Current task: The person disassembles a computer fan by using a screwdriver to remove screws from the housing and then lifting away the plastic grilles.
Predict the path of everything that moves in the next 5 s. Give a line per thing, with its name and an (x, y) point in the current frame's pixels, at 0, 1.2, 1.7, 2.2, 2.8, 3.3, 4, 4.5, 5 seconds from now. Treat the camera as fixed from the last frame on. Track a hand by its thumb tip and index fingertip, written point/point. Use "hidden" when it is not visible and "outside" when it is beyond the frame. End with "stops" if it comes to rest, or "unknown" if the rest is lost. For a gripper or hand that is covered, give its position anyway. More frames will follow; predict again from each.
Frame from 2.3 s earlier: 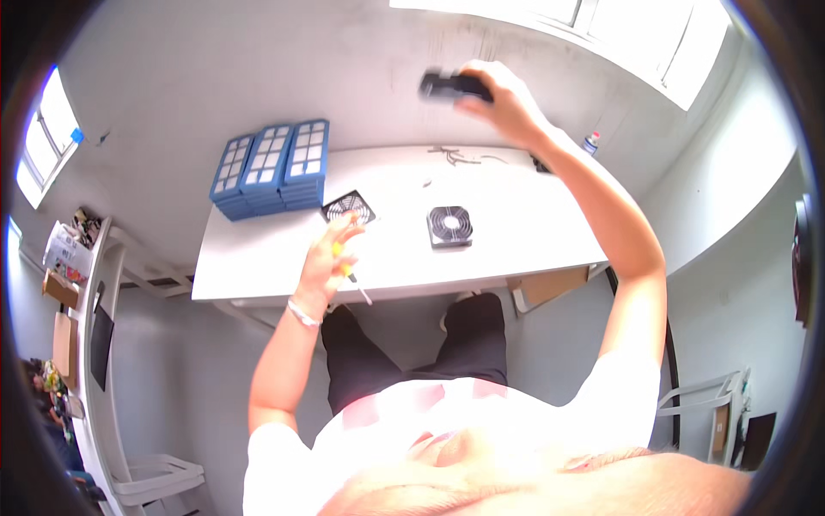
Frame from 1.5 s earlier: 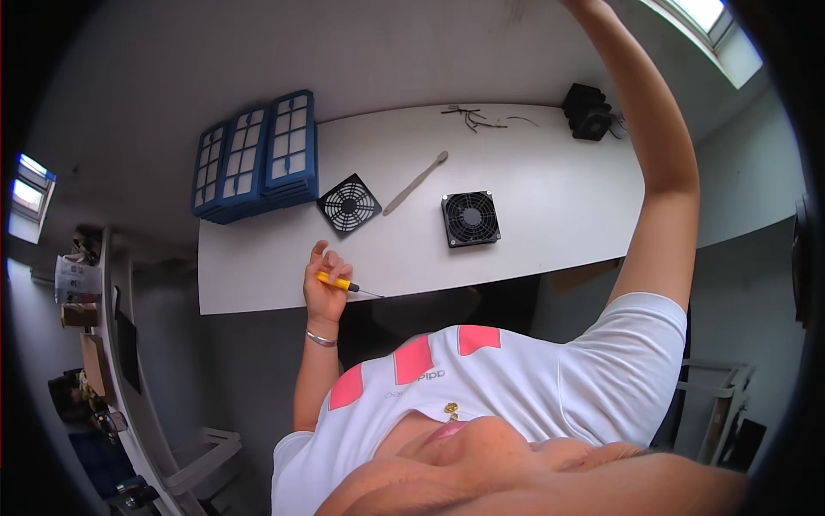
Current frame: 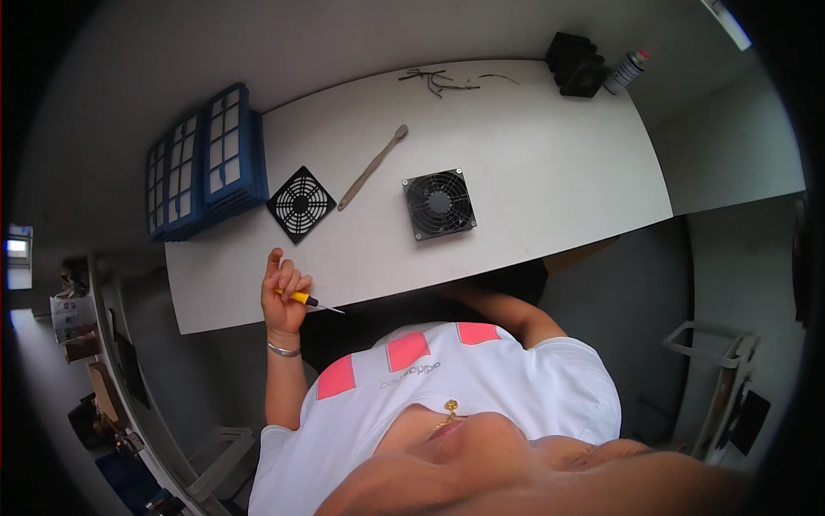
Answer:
yellow-handled screwdriver: (300, 297) (302, 250) (319, 225) (319, 242) (381, 319) (320, 325) (350, 304) (369, 291) (318, 262)
metal screwdriver shaft with black collar: (324, 306) (336, 246) (350, 229) (375, 242) (394, 286) (409, 317) (396, 260) (410, 256) (343, 242)
black computer fan with wire grille: (440, 204) (394, 250) stops
left hand: (277, 272)/(278, 250) (307, 251)/(297, 242) (327, 227)/(316, 215) (318, 243)/(314, 233) (376, 326)/(356, 327) (325, 329)/(312, 342) (357, 308)/(362, 288) (376, 293)/(381, 289) (317, 270)/(311, 258)

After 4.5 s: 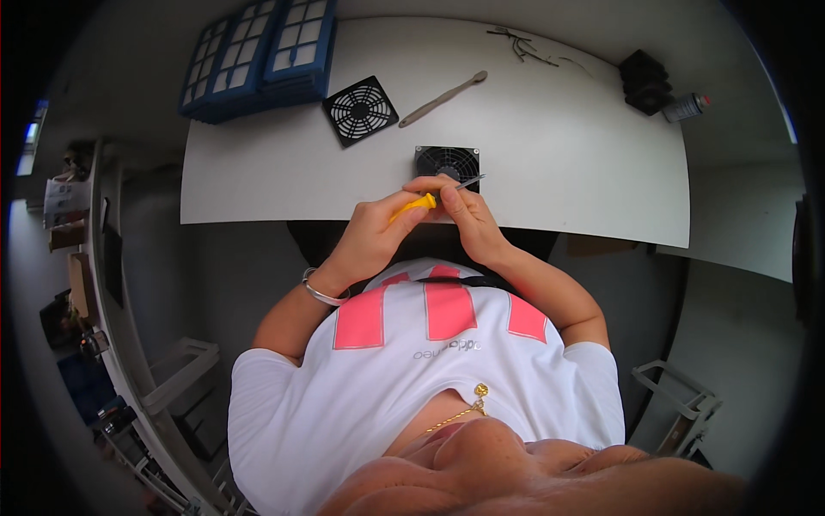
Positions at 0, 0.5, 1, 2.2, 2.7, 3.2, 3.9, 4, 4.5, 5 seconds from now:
yellow-handled screwdriver: (415, 206) (370, 164) (379, 149) hidden hidden (421, 129) (417, 135) (418, 133) (427, 121) (424, 124)
metal screwdriver shaft with black collar: (467, 183) (402, 152) (406, 146) (412, 141) hidden hidden hidden hidden hidden hidden
left hand: (422, 211)/(423, 210) (368, 171)/(364, 158) (373, 158)/(365, 149) (394, 133)/(373, 133) (408, 125)/(417, 118) (414, 107)/(401, 108) (419, 127)/(418, 115) (416, 129)/(418, 117) (428, 111)/(416, 101) (421, 119)/(408, 108)
right hand: (446, 183)/(406, 189) (437, 191)/(454, 133) (426, 206)/(441, 141) (428, 207)/(438, 145) (411, 142)/(410, 129) (418, 139)/(413, 132) (420, 141)/(417, 132) (422, 137)/(419, 126) (424, 136)/(418, 129) (423, 140)/(418, 134)

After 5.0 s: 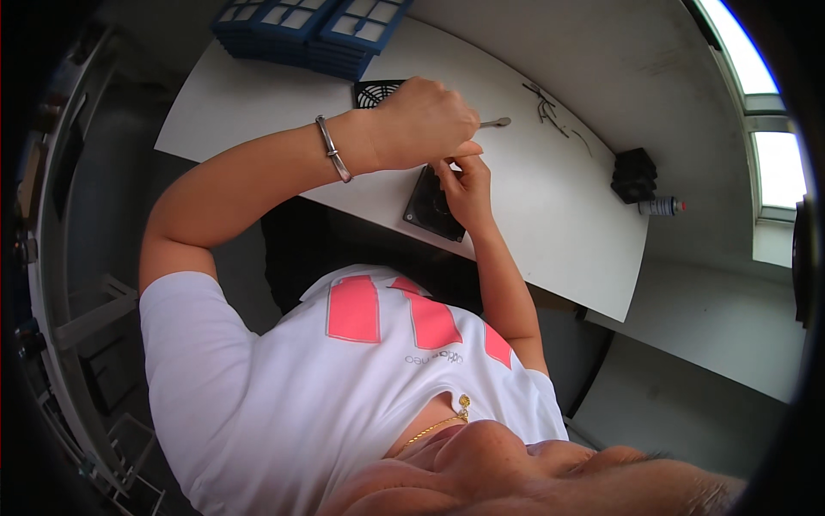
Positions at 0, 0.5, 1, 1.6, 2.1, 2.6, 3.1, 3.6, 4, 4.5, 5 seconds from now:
yellow-handled screwdriver: (457, 148) (455, 150) (453, 152) (446, 155) hidden hidden hidden (466, 135) (366, 157) (362, 169) (349, 154)
small silver screw: hidden hidden hidden hidden hidden hidden hidden hidden (438, 170) (469, 163) (474, 162)
left hand: (449, 141)/(442, 126) (469, 145)/(462, 132) (481, 149)/(461, 131) (454, 150)/(455, 138) (474, 167)/(468, 150) (479, 159)/(469, 139) (485, 158)/(484, 143) (479, 153)/(460, 128) (371, 134)/(369, 141) (369, 150)/(362, 153) (346, 132)/(347, 136)
right hand: (434, 159)/(432, 152) (432, 162)/(436, 153) (429, 160)/(433, 149) (428, 163)/(429, 156) (431, 165)/(440, 151) (440, 162)/(443, 152) (444, 164)/(449, 158) (443, 172)/(452, 162) (444, 172)/(447, 166) (474, 166)/(474, 159) (458, 239)/(483, 180)

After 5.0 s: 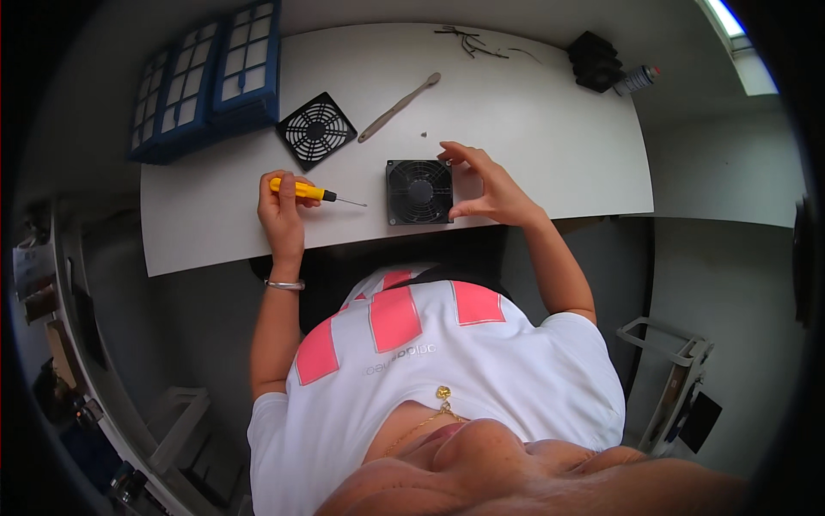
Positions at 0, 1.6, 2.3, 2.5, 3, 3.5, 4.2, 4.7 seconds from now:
yellow-handled screwdriver: (307, 191) (442, 133) (478, 156) (450, 130) (467, 135) (483, 140) hidden hidden
black computer fan with wire grille: (419, 191) (421, 190) (425, 211) stops
left hand: (292, 175)/(296, 176) (456, 147)/(451, 124) (474, 162)/(478, 146) (463, 140)/(450, 130) (474, 148)/(481, 131) (475, 145)/(466, 135) (470, 149)/(460, 136) (449, 158)/(448, 144)
right hand: (446, 215)/(443, 146) (435, 199)/(443, 151) (426, 188)/(433, 160) (427, 184)/(435, 158) (430, 170)/(433, 167) (437, 170)/(441, 166) (430, 169)/(435, 159) (427, 182)/(434, 169)

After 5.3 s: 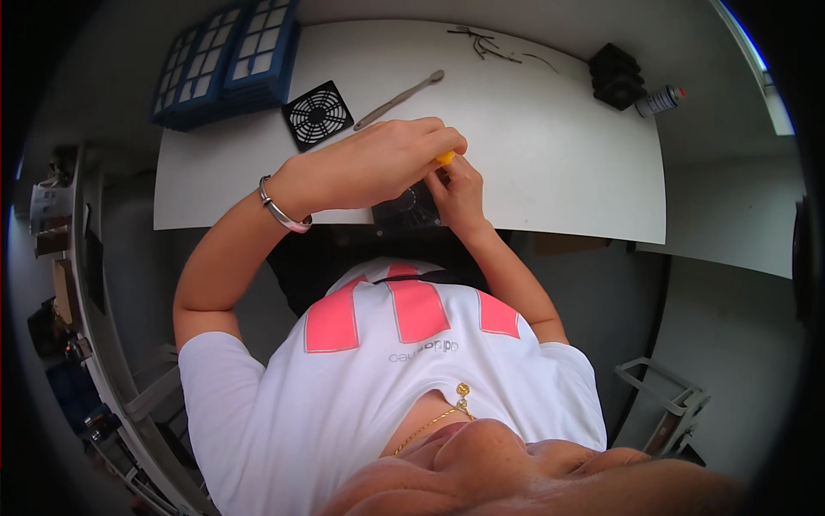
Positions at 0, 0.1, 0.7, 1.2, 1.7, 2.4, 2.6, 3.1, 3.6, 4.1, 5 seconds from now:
yellow-handled screwdriver: (445, 157) (448, 155) (463, 133) (461, 130) (459, 127) (453, 118) (459, 137) (449, 128) (340, 193) (347, 191) (360, 188)
left hand: (444, 168)/(444, 148) (441, 168)/(447, 150) (456, 143)/(446, 126) (448, 143)/(435, 121) (466, 135)/(444, 125) (455, 128)/(443, 110) (460, 152)/(452, 129) (465, 128)/(430, 129) (357, 175)/(357, 185) (407, 243)/(388, 170) (387, 229)/(373, 155)
right hand: (422, 167)/(427, 156) (423, 166)/(429, 156) (425, 166)/(432, 157) (426, 164)/(434, 161) (426, 165)/(434, 157) (426, 164)/(436, 162) (428, 164)/(436, 161) (428, 164)/(434, 155) (427, 167)/(435, 162) (438, 163)/(446, 161) (434, 171)/(441, 162)

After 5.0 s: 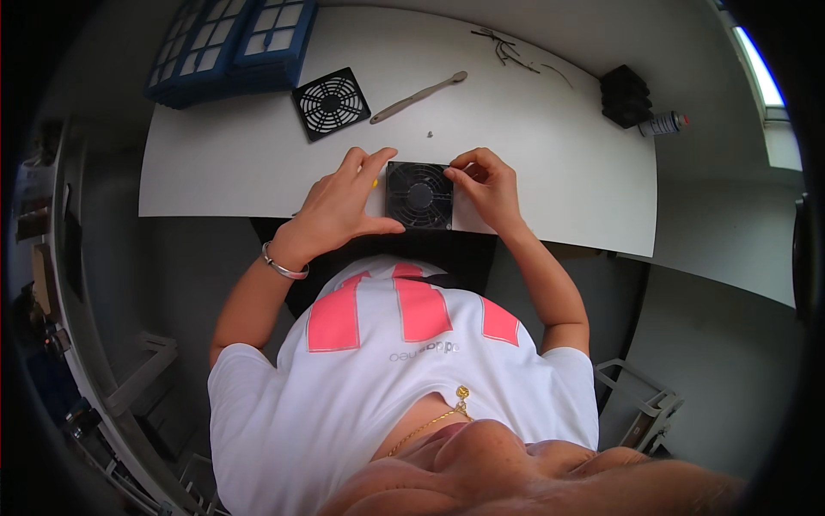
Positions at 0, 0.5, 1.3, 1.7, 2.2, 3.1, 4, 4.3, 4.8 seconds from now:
yellow-handled screwdriver: (374, 184) (384, 198) (384, 200) (377, 198) (331, 186) (299, 204) (347, 159) (347, 158) (382, 160)
metal screwdriver shaft with black collar: hidden hidden hidden hidden (358, 207) (330, 223) (375, 168) (375, 166) hidden
black computer fan with wire grille: (419, 196) (421, 196) (422, 197) (420, 197) (411, 196) (412, 194) (402, 197) stops
small silver screw: (449, 169) (453, 167) (448, 166) (453, 139) (459, 147) stops
left hand: (400, 229)/(389, 151) (401, 233)/(398, 158) (400, 239)/(396, 160) (397, 229)/(398, 154) (330, 167)/(338, 151) (288, 181)/(294, 167) (352, 144)/(340, 137) (354, 143)/(342, 136) (382, 165)/(388, 144)
right hand: (447, 172)/(454, 163) (452, 170)/(456, 164) (454, 174)/(450, 166) (462, 148)/(456, 135) (431, 244)/(439, 171) (419, 240)/(411, 166) (379, 245)/(388, 162) stops

